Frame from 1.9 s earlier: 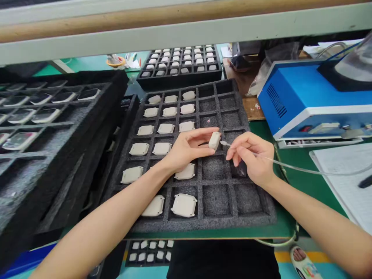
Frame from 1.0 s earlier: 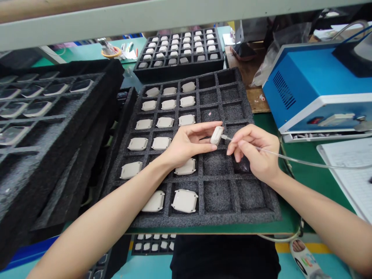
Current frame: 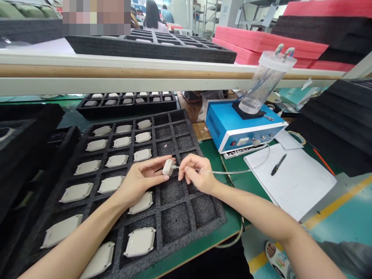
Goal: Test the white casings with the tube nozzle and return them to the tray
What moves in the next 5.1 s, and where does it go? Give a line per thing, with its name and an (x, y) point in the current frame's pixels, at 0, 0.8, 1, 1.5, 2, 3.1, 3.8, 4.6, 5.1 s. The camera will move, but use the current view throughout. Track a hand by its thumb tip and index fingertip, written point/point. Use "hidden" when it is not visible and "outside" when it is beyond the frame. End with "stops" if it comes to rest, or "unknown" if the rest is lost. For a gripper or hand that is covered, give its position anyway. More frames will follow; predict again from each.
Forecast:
clear tube with nozzle: (176, 167) (176, 167) (176, 167) (176, 167) (176, 168) (187, 153) (184, 158) (182, 160) (179, 168)
white watch casing: (168, 167) (168, 168) (168, 168) (168, 167) (168, 168) (166, 186) (178, 230) (174, 230) (174, 230)
white watch casing: outside outside outside outside outside outside outside outside (155, 164)
left hand: (171, 177)/(171, 157) (170, 177)/(171, 158) (170, 177)/(171, 158) (171, 178)/(171, 158) (171, 178)/(171, 158) (170, 184)/(174, 185) (184, 249)/(183, 226) unknown
right hand: (183, 170)/(182, 171) (182, 171)/(182, 171) (183, 171)/(183, 171) (182, 170)/(182, 171) (183, 170)/(183, 172) (195, 155)/(194, 158) (191, 161)/(191, 162) (189, 162)/(189, 164) (188, 169)/(187, 172)

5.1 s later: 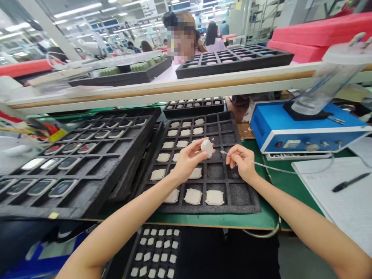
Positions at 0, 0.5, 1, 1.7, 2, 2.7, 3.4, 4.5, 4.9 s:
clear tube with nozzle: (224, 153) (219, 155) (218, 155) (218, 155) (220, 154) (219, 154) (219, 154) (232, 144) (228, 145)
white watch casing: (207, 147) (213, 155) (213, 155) (211, 156) (212, 156) (212, 155) (213, 155) (212, 153) (218, 173)
left hand: (209, 155)/(208, 141) (213, 162)/(216, 148) (214, 164)/(216, 148) (215, 161)/(216, 149) (214, 161)/(215, 150) (215, 161)/(216, 150) (215, 162)/(216, 150) (214, 157)/(214, 148) (220, 173)/(224, 171)
right hand: (231, 155)/(230, 157) (226, 156)/(225, 159) (224, 157)/(223, 159) (225, 158)/(223, 158) (225, 158)/(224, 158) (225, 158)/(224, 158) (225, 158)/(224, 158) (238, 147)/(237, 149) (234, 148)/(233, 150)

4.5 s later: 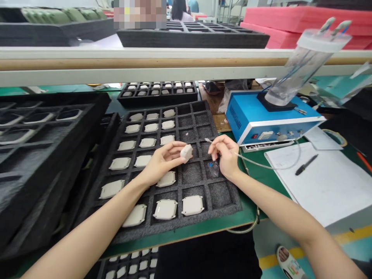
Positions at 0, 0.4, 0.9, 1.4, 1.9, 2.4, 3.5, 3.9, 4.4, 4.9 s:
clear tube with nozzle: (208, 140) (204, 143) (204, 146) (202, 148) (202, 147) (198, 156) stops
white watch casing: (186, 153) (194, 176) stops
white watch casing: outside outside outside outside outside (183, 150) (190, 156) (188, 157) stops
left hand: (187, 159)/(188, 147) (196, 176)/(201, 172) (190, 187)/(193, 174) outside unknown
right hand: (215, 144)/(214, 146) (211, 145)/(211, 148) (210, 148)/(210, 149) (209, 149)/(209, 150) (208, 150)/(207, 151) (206, 156)/(205, 159) (199, 157)/(200, 160) (202, 157)/(200, 160) stops

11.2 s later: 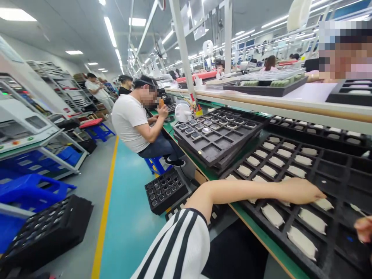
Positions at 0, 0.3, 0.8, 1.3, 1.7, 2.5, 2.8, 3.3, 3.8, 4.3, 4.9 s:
clear tube with nozzle: (362, 208) (358, 208) (352, 208) (351, 208) (350, 207) (356, 205) (350, 204) (350, 204) (347, 205) (344, 205) (344, 204)
white watch casing: (195, 136) (195, 136) (195, 135) (196, 135) (319, 190) (335, 192) (328, 192) (320, 199) (326, 196) (328, 198) (329, 199)
left hand: (325, 195)/(329, 198) (303, 209)/(309, 200) (194, 138)/(199, 134) (197, 137)/(198, 133) (323, 198)/(327, 173) (336, 194)/(346, 187) (336, 189)/(344, 192) (326, 210)/(330, 201) (330, 207)/(342, 198) (329, 210)/(345, 199) (328, 210)/(345, 200)

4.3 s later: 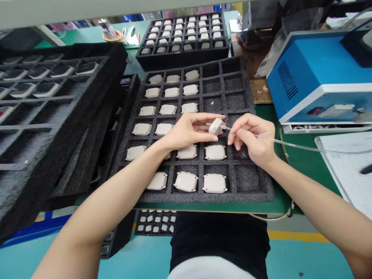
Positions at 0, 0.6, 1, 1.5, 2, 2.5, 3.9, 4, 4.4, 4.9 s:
clear tube with nozzle: (226, 128) (225, 127) (226, 127) (228, 127) (226, 128) (227, 128) (226, 128) (227, 129) (234, 116) (242, 97)
white watch casing: (216, 126) (215, 127) (216, 126) (219, 125) (218, 126) (218, 126) (217, 126) (217, 127) (216, 124) (214, 118)
left hand: (219, 141)/(225, 117) (219, 142)/(226, 118) (219, 142)/(226, 118) (220, 140)/(221, 124) (220, 140)/(221, 124) (220, 140)/(220, 123) (221, 142)/(219, 124) (220, 143)/(219, 123) (220, 138)/(221, 121) (214, 117)/(217, 115)
right hand: (235, 129)/(233, 134) (234, 128)/(232, 134) (235, 129)/(233, 134) (236, 130)/(234, 133) (235, 131)/(233, 133) (236, 132)/(233, 134) (236, 131)/(233, 136) (236, 131)/(233, 135) (246, 119)/(244, 118) (232, 113)/(225, 109)

